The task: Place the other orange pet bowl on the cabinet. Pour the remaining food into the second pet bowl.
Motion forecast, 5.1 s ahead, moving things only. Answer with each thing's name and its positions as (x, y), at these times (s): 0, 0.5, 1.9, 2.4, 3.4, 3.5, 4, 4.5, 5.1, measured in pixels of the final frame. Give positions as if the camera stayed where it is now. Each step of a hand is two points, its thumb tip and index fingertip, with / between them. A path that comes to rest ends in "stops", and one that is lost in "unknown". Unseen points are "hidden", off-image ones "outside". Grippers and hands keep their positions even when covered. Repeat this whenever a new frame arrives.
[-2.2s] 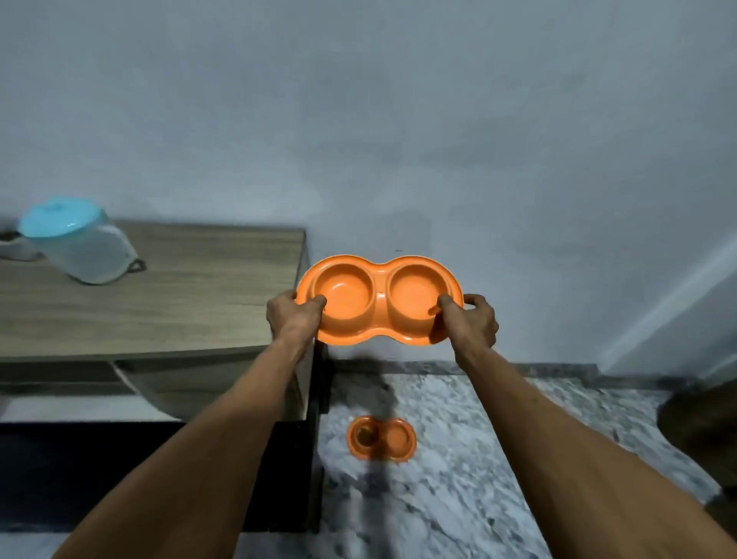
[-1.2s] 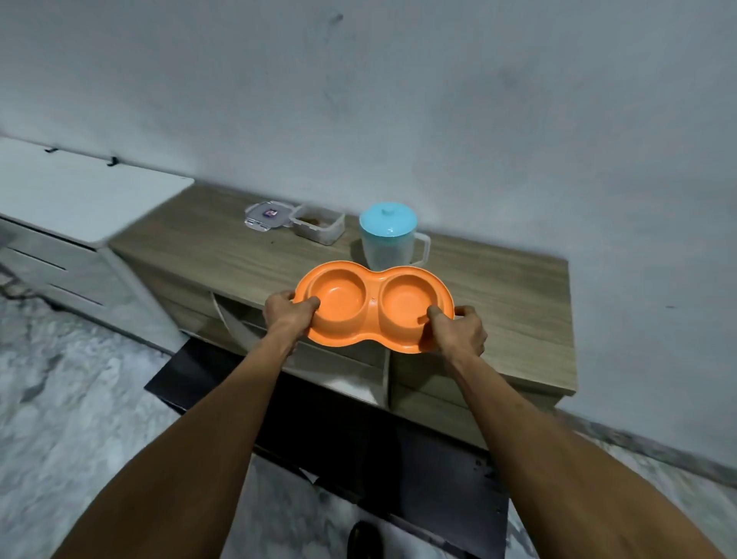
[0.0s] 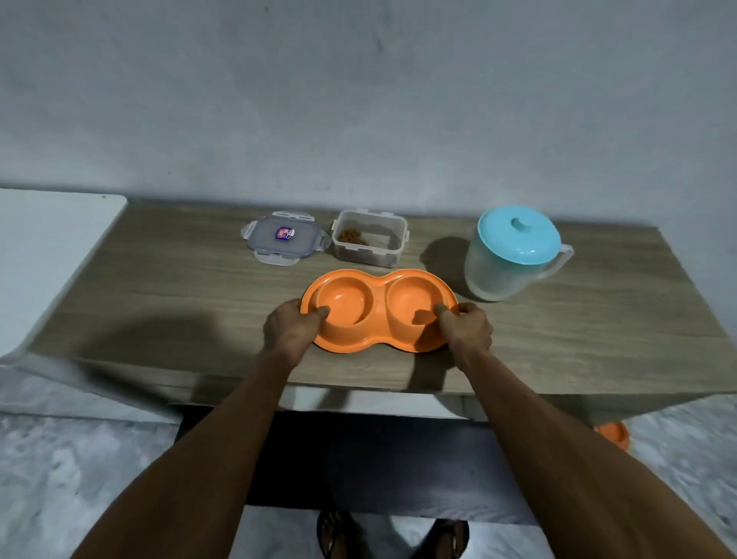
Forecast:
clear plastic food container: (370, 237) (370, 237) (368, 257) (349, 271) (344, 283) (348, 271) (363, 226) (362, 236) (364, 238)
left hand: (328, 305)/(317, 309) (344, 299)/(318, 297) (348, 348)/(312, 298) (344, 346)/(313, 300) (345, 344)/(313, 295) (345, 344)/(313, 299) (346, 344)/(313, 299) (345, 343)/(310, 295) (362, 331)/(313, 274)
right hand: (439, 301)/(457, 306) (431, 265)/(444, 268) (393, 276)/(406, 274) (369, 307)/(377, 298) (372, 316)/(376, 306) (373, 307)/(382, 296) (389, 232)/(403, 233) (393, 239)/(397, 241) (434, 207)/(431, 213)

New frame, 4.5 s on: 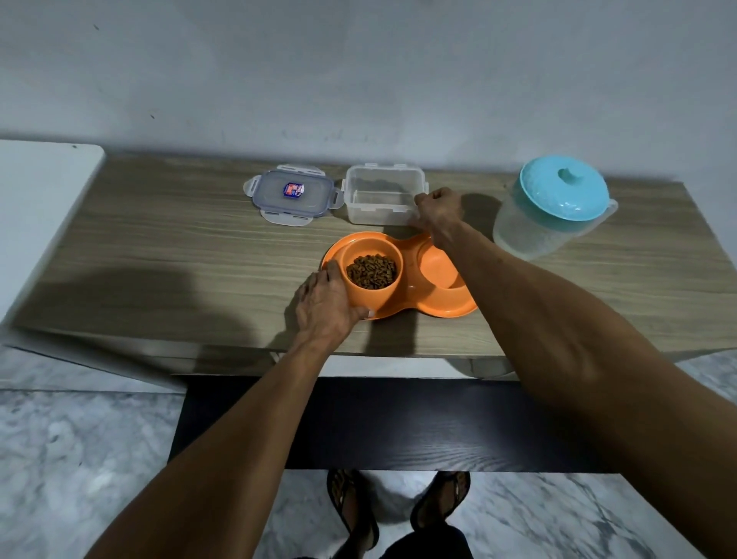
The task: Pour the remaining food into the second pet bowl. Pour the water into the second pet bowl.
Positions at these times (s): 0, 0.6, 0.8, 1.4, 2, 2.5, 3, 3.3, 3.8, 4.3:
clear pitcher with blue lid: (553, 206) (553, 206) (553, 206) (548, 208) (542, 213) (538, 218) (533, 227) (535, 227) (541, 225) (542, 221)
left hand: (372, 310)/(331, 259) (393, 297)/(337, 236) (441, 291)/(403, 234) (462, 295)/(420, 236) (461, 296)/(418, 235) (452, 299)/(420, 236) (451, 300)/(418, 237) stops
right hand: (418, 197)/(422, 199) (475, 157)/(468, 165) (551, 123)/(536, 135) (620, 194)/(599, 208) (593, 186)/(596, 201) (582, 167)/(597, 196) (566, 172)/(584, 198) (569, 170)/(577, 197) (573, 168)/(589, 195) (575, 159)/(589, 189)

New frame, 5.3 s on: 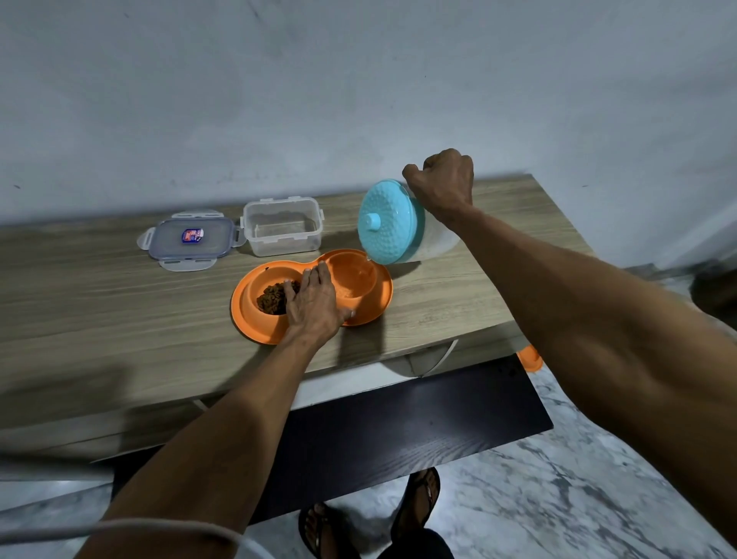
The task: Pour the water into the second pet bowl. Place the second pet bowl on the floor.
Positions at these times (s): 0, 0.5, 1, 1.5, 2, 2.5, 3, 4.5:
orange double pet bowl: (312, 295) (311, 294) (312, 295) (314, 294) (315, 292) (315, 293) (314, 294) outside
left hand: (354, 310)/(320, 258) (354, 310)/(320, 258) (355, 310)/(318, 259) (356, 307)/(320, 258) (356, 308)/(319, 257) (352, 290)/(307, 251) (263, 296)/(229, 310) (688, 331)/(646, 331)
right hand: (417, 169)/(431, 189) (416, 170)/(430, 191) (427, 180)/(441, 198) (446, 185)/(447, 196) (438, 193)/(438, 202) (469, 228)/(448, 237) (363, 274)/(383, 286) outside

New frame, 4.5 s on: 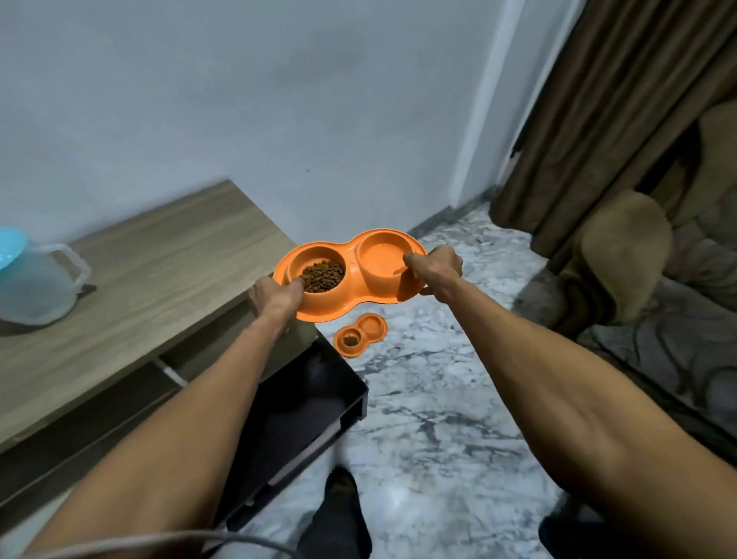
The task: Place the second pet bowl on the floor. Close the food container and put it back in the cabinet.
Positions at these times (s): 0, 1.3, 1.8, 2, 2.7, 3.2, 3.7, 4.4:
orange double pet bowl: (350, 273) (421, 252) (413, 297) (411, 302) (409, 307) stops
left hand: (300, 279)/(285, 291) (401, 262)/(399, 272) (400, 306)/(399, 314) (398, 312)/(398, 316) (398, 316)/(396, 320) (397, 284)/(385, 295) (371, 224)/(374, 229) (187, 287)/(179, 304)
right hand: (405, 257)/(417, 266) (441, 239)/(445, 242) (430, 286)/(432, 286) (428, 292)/(430, 293) (427, 297)/(429, 300) (421, 267)/(423, 271) (402, 207)/(403, 212) (248, 254)/(253, 258)

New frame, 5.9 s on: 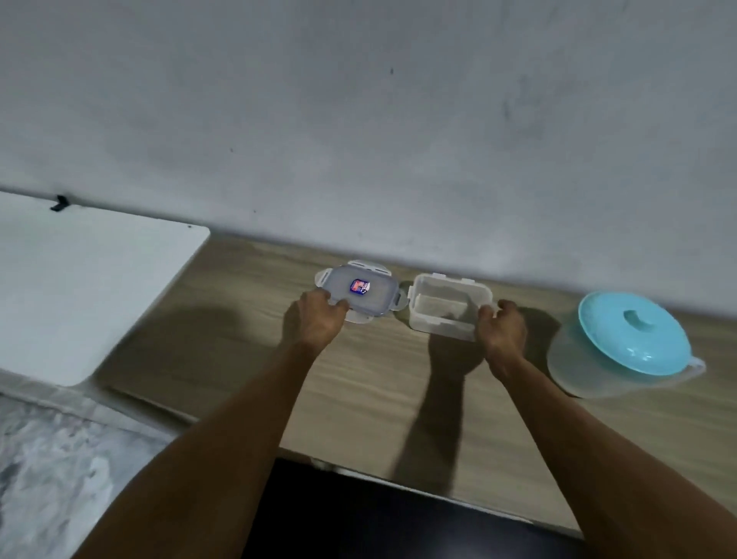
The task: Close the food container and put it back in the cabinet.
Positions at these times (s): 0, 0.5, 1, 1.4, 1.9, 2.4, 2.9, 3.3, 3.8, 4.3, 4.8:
clip-on container lid with sticker: (360, 289) (361, 284) (362, 286) (359, 250) (462, 276) (459, 290) (452, 291) stops
left hand: (349, 301)/(334, 306) (369, 295)/(337, 269) (363, 283)/(336, 267) (328, 230)/(333, 227) (429, 255)/(432, 254) (430, 267)/(426, 267) (431, 302)/(410, 285) (430, 311)/(416, 295) (429, 310)/(412, 293) (431, 308)/(413, 286) (430, 306)/(409, 282)
right hand: (490, 305)/(500, 304) (481, 314)/(485, 315) (486, 315)/(489, 317) (484, 312)/(489, 314) (517, 296)/(498, 302) (505, 301)/(498, 306) (435, 320)/(461, 263) (448, 340)/(452, 268) (443, 336)/(446, 271) (443, 308)/(488, 276) (468, 302)/(486, 305)

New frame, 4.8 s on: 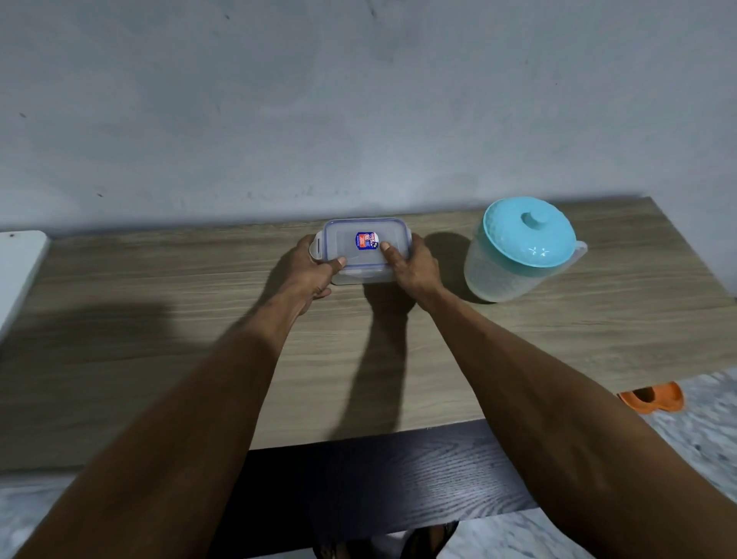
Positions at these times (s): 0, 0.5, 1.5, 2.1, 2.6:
clear plastic food container: (364, 258) (364, 258) (406, 341) (409, 528) (348, 464)
clip-on container lid with sticker: (365, 242) (366, 242) (408, 322) (408, 509) (346, 454)
left hand: (346, 257)/(319, 237) (342, 255)/(331, 240) (367, 346)/(368, 346) (358, 547)/(365, 542) (317, 483)/(310, 462)
right hand: (383, 243)/(400, 241) (385, 241)/(398, 249) (433, 322)/(442, 320) (442, 517)/(445, 489) (363, 459)/(370, 449)

